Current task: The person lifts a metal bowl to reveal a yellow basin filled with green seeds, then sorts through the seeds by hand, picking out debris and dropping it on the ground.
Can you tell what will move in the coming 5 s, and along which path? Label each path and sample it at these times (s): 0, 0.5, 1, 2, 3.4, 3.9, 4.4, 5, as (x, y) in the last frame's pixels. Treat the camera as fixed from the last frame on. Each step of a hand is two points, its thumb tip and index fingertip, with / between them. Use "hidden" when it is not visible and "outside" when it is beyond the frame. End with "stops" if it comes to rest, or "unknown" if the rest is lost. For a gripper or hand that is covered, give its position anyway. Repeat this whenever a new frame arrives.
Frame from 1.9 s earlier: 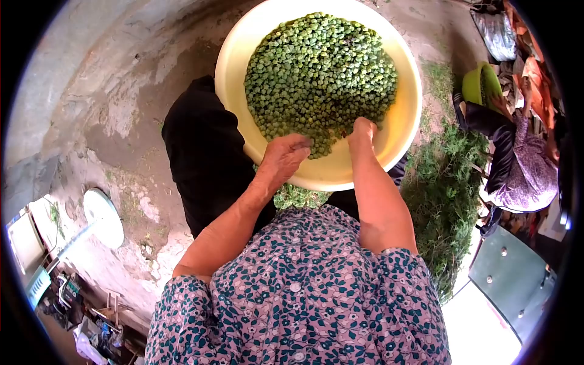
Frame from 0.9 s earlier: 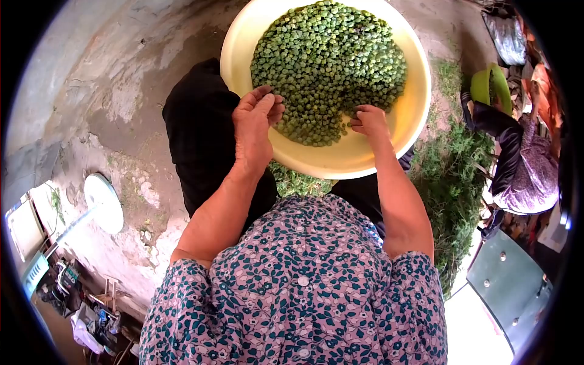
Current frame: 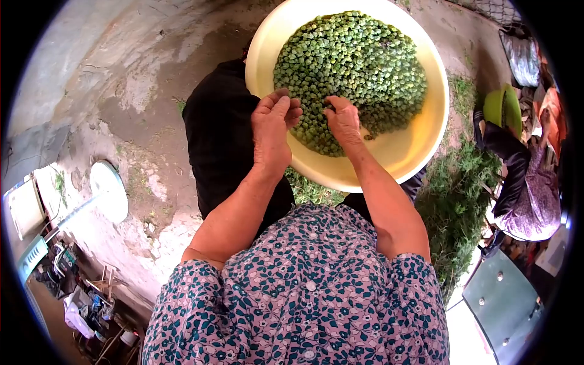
small bit of green plant debris: (327, 106) (331, 110) (330, 120) hidden hidden hidden hidden hidden
left hand: (285, 98)/(287, 92) (298, 102)/(298, 95) (326, 121)/(333, 112) (324, 147)/(325, 144) (328, 121)/(331, 118) (326, 141)/(329, 137) (333, 147)/(336, 144) (330, 138)/(334, 134)
right hand: (325, 111)/(326, 99) (335, 105)/(333, 106) (338, 121)/(334, 118) (439, 162)/(438, 154) (350, 120)/(346, 125) (357, 129)/(354, 129) (364, 111)/(371, 118) (367, 111)/(365, 115)

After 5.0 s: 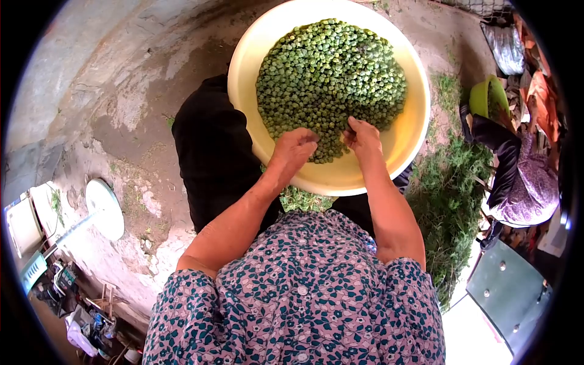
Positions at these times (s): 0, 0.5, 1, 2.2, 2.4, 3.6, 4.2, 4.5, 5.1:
small bit of green plant debris: (348, 126) (327, 142) hidden hidden hidden hidden hidden hidden hidden
left hand: (314, 146)/(318, 142) (322, 151)/(325, 138) (312, 162)/(314, 154) (317, 144)/(320, 139) (316, 132)/(321, 128) (318, 152)/(320, 151) (325, 158)/(326, 156) (324, 156)/(326, 154) (311, 128)/(320, 126)
right hand: (350, 117)/(349, 121) (337, 135)/(332, 140) (431, 171)/(427, 164) (347, 122)/(347, 123) (337, 141)/(336, 138) (405, 144)/(402, 134) (379, 127)/(377, 124) (379, 125)/(377, 123) (325, 153)/(323, 155)

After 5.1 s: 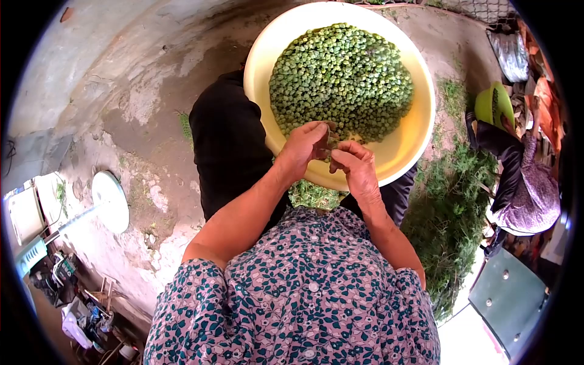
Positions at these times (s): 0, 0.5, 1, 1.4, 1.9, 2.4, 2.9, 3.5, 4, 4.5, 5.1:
small green seed pod: (329, 151) (337, 141) (337, 149) (338, 150) hidden hidden hidden hidden hidden hidden hidden
left hand: (324, 127)/(332, 125) (332, 138)/(334, 130) (335, 153)/(335, 149) (331, 151)/(334, 147) (315, 143)/(321, 138) (299, 122)/(300, 116) (294, 120)/(295, 115) (293, 120)/(294, 114) (288, 118)/(290, 113) (293, 118)/(296, 113) (327, 136)/(325, 126)
right hand: (337, 151)/(335, 152) (338, 152)/(340, 143) (340, 148)/(337, 144) (346, 144)/(343, 148) (340, 196)/(337, 185) (392, 146)/(386, 137) (324, 128)/(319, 114) (344, 167)/(335, 160) (322, 108)/(316, 100) (342, 155)/(338, 146) (340, 142)/(337, 141)

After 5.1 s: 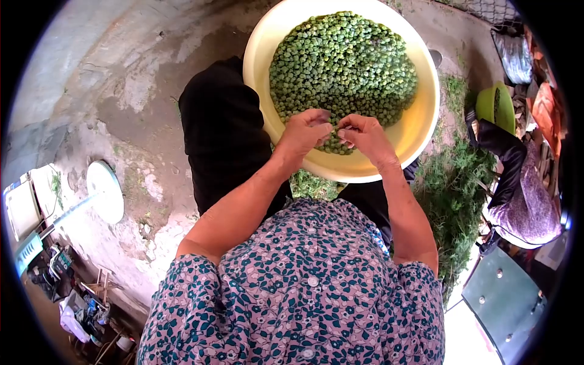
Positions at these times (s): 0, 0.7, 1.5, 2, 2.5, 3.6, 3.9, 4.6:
left hand: (328, 125)/(326, 115) (317, 138)/(322, 131) (321, 127)/(324, 124) (317, 108)/(320, 102) outside outside outside outside
right hand: (340, 132)/(338, 131) (341, 189)/(337, 184) (346, 132)/(344, 131) (331, 190)/(328, 181) (364, 121)/(365, 109) (362, 112)/(362, 112) (358, 105)/(362, 105) (368, 103)/(373, 101)

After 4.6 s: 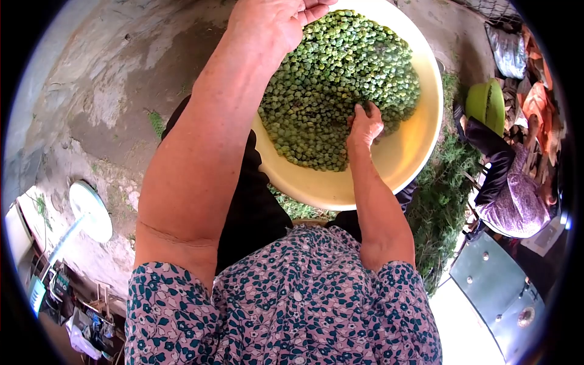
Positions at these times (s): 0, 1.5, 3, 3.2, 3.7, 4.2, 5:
left hand: outside (373, 100)/(369, 89) (383, 54)/(377, 52) (374, 18)/(372, 26) (383, 21)/(382, 28) (382, 24)/(381, 31) (378, 42)/(378, 39)
right hand: (358, 104)/(364, 101) (381, 112)/(376, 111) (408, 139)/(408, 130) (369, 111)/(367, 105) (361, 92)/(359, 97) (355, 100)/(357, 107) (362, 107)/(360, 107)

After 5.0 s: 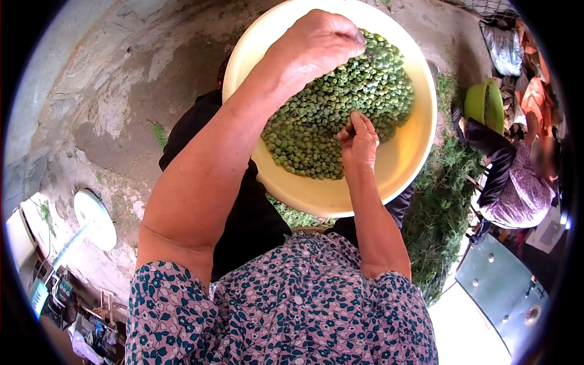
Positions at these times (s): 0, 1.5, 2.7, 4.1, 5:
left hand: (363, 48)/(363, 45) (353, 33)/(354, 36) (334, 58)/(332, 53) (342, 143)/(351, 133) (358, 35)/(358, 44)
right hand: (356, 113)/(354, 113) (326, 137)/(326, 127) (338, 97)/(335, 96) (436, 186)/(437, 183) (329, 107)/(328, 108)

